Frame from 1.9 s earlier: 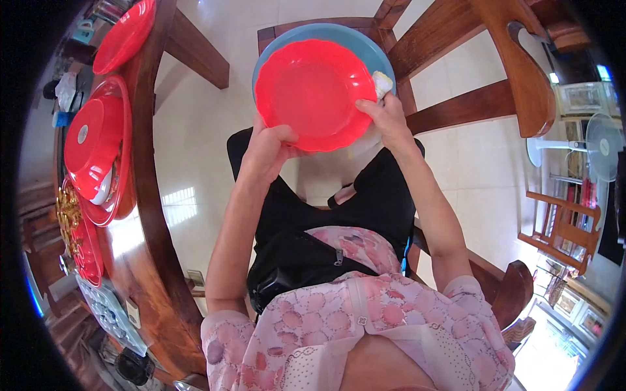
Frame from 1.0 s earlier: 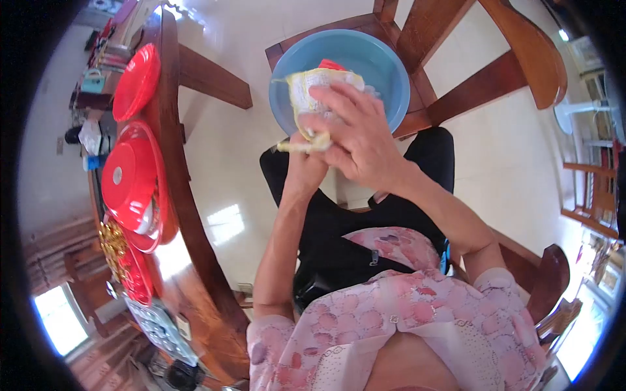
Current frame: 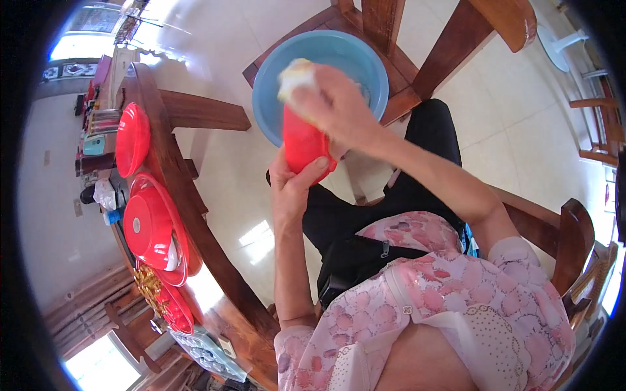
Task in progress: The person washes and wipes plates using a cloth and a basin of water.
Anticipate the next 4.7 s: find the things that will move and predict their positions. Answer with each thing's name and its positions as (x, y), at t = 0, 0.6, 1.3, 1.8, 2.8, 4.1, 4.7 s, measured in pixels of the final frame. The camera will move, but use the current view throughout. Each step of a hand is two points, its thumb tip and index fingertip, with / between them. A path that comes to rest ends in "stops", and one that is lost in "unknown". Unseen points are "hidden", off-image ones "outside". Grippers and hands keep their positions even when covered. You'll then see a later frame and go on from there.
red scalloped plastic bowl: (307, 132) (307, 146) (306, 145) (280, 124) (275, 115) (317, 141) (309, 157)
white cloth with yellow edging: (299, 84) (291, 105) (284, 108) (334, 88) (288, 108) (358, 126) (277, 124)
left hand: (325, 155)/(313, 130) (324, 162)/(316, 144) (319, 161)/(310, 136) (237, 162)/(238, 129) (250, 140)/(250, 118) (303, 166)/(295, 110) (322, 163)/(301, 129)
right hand: (294, 99)/(292, 88) (291, 132)/(288, 113) (285, 121)/(287, 100) (332, 82)/(317, 79) (305, 140)/(295, 108) (332, 84)/(318, 98) (302, 129)/(287, 110)

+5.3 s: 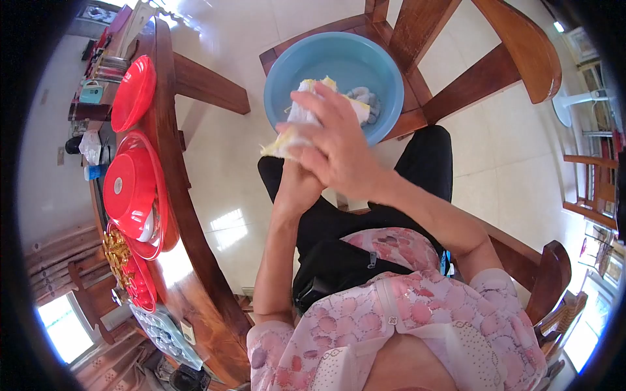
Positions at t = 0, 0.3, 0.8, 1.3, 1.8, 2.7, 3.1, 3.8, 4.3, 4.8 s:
red scalloped plastic bowl: (322, 145) (321, 140) (313, 140) (293, 124) (316, 118) (328, 153) (327, 153) (318, 116) (319, 130) (313, 92)
white cloth with yellow edging: (303, 117) (319, 99) (350, 99) (315, 114) (379, 97) (311, 95) (321, 114) (361, 113) (352, 103) (348, 127)
left hand: (338, 168)/(329, 133) (338, 179)/(333, 145) (319, 179)/(304, 125) (306, 134)/(287, 102) (348, 157)/(359, 124) (309, 120)/(314, 109) (296, 127)/(304, 108) (279, 116)/(263, 85) (287, 132)/(290, 93) (286, 122)/(267, 91)
right hand: (295, 148)/(298, 124) (314, 104)/(310, 105) (337, 75)/(328, 89) (319, 145)/(318, 115) (353, 111)/(354, 85) (325, 135)/(313, 77) (318, 111)/(306, 89) (360, 96)/(355, 82) (347, 89)/(342, 78) (345, 116)/(337, 115)

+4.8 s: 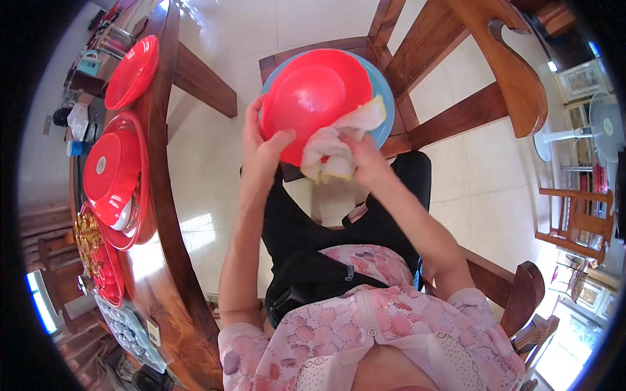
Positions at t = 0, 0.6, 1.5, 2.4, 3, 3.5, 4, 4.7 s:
red scalloped plastic bowl: (315, 104) (314, 114) (276, 64) (127, 77) stops
white cloth with yellow edging: (338, 143) (345, 135) (328, 119) (308, 154) (241, 193) (142, 266) stops
left hand: (287, 129)/(273, 95) (284, 128)/(282, 90) (242, 107)/(239, 97) (108, 84)/(112, 91) (231, 217)/(216, 178) (131, 274)/(114, 261) (103, 206)/(87, 193) (102, 183)/(86, 178)
right hand: (339, 132)/(331, 130) (347, 123)/(339, 120) (338, 114)/(331, 106) (312, 163)/(313, 149) (253, 209)/(234, 168) (297, 84)/(281, 74) (438, 95)/(425, 76) (382, 210)/(373, 199)

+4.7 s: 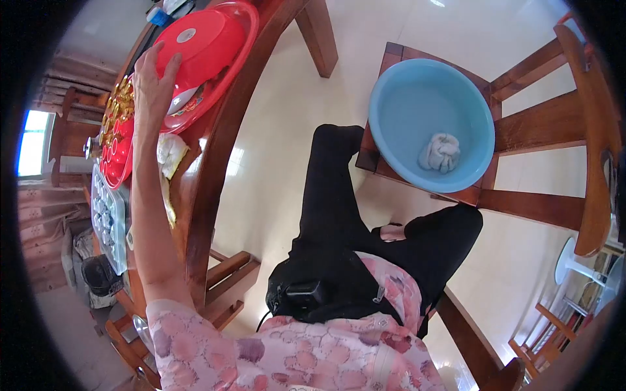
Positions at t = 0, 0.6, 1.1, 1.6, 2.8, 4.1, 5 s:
red scalloped plastic bowl: (196, 47) (197, 48) (177, 41) (227, 48) (423, 92) (425, 119) (432, 132)
wet grey-white washcloth: (440, 152) (440, 152) (440, 152) (440, 152) (440, 152) (450, 113) (445, 120)
left hand: (177, 53)/(161, 39) (197, 80)/(195, 40) (185, 55)/(158, 25) (293, 25)/outside (430, 103)/(421, 84) (404, 111)/(408, 106) (410, 115)/(412, 112)
right hand: (451, 250)/(449, 235) (442, 249)/(441, 235) (441, 233)/(439, 220) (437, 219)/(435, 206) (479, 141)/(477, 129) (424, 115)/(435, 101) (438, 129)/(443, 122)

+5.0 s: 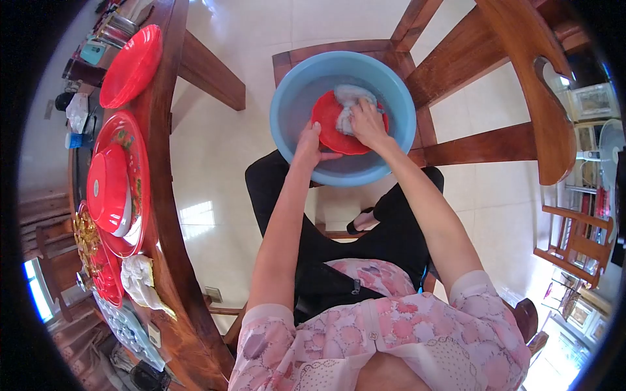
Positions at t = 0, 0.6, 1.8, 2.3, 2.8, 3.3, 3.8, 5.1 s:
red scalloped plastic bowl: (347, 122) (348, 117) (344, 119) (351, 118) (346, 122) (353, 124) (350, 132) (331, 123)
wet grey-white washcloth: (353, 107) (335, 130) (356, 118) (328, 110) (353, 126) (340, 109) (341, 122) (357, 121)
left hand: (316, 122)/(319, 116) (314, 120)/(315, 114) (315, 118)/(315, 112) (317, 119)/(319, 113) (315, 118)/(317, 113) (320, 122)/(322, 115) (315, 117)/(316, 116) (308, 128)/(305, 104)
right hand: (351, 118)/(353, 108) (341, 142)/(337, 138) (356, 136)/(360, 128) (331, 123)/(321, 108) (357, 135)/(357, 123) (339, 121)/(332, 104) (346, 146)/(340, 116) (356, 142)/(353, 135)

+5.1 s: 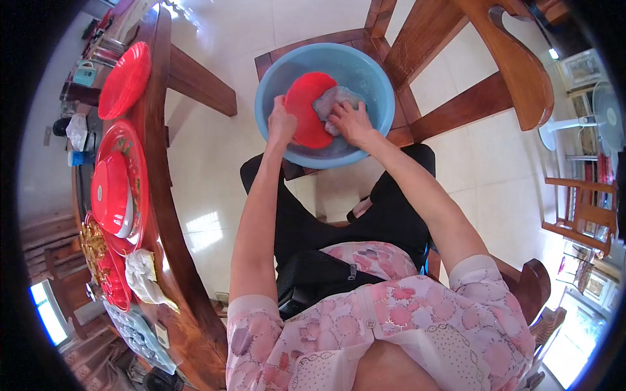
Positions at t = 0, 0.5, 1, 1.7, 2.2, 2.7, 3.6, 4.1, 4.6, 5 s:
red scalloped plastic bowl: (312, 109) (319, 98) (320, 106) (307, 108) (311, 108) (314, 99) (310, 103) (308, 105) (309, 107) (316, 104)
wet grey-white washcloth: (336, 105) (330, 116) (340, 102) (341, 104) (337, 111) (330, 115) (338, 109) (334, 112) (335, 112) (333, 122)
left hand: (291, 116)/(285, 95) (324, 127)/(309, 116) (317, 134)/(305, 113) (302, 124)/(301, 121) (310, 134)/(299, 117) (324, 124)/(303, 112) (307, 124)/(292, 115) (305, 120)/(286, 113) (304, 126)/(292, 114) (311, 130)/(291, 111)
right hand: (340, 126)/(336, 120) (331, 137)/(322, 127) (340, 127)/(337, 122) (334, 130)/(331, 120) (333, 136)/(327, 128) (334, 140)/(328, 128) (341, 132)/(332, 119) (338, 137)/(327, 124) (338, 135)/(329, 123) (341, 144)/(326, 132)

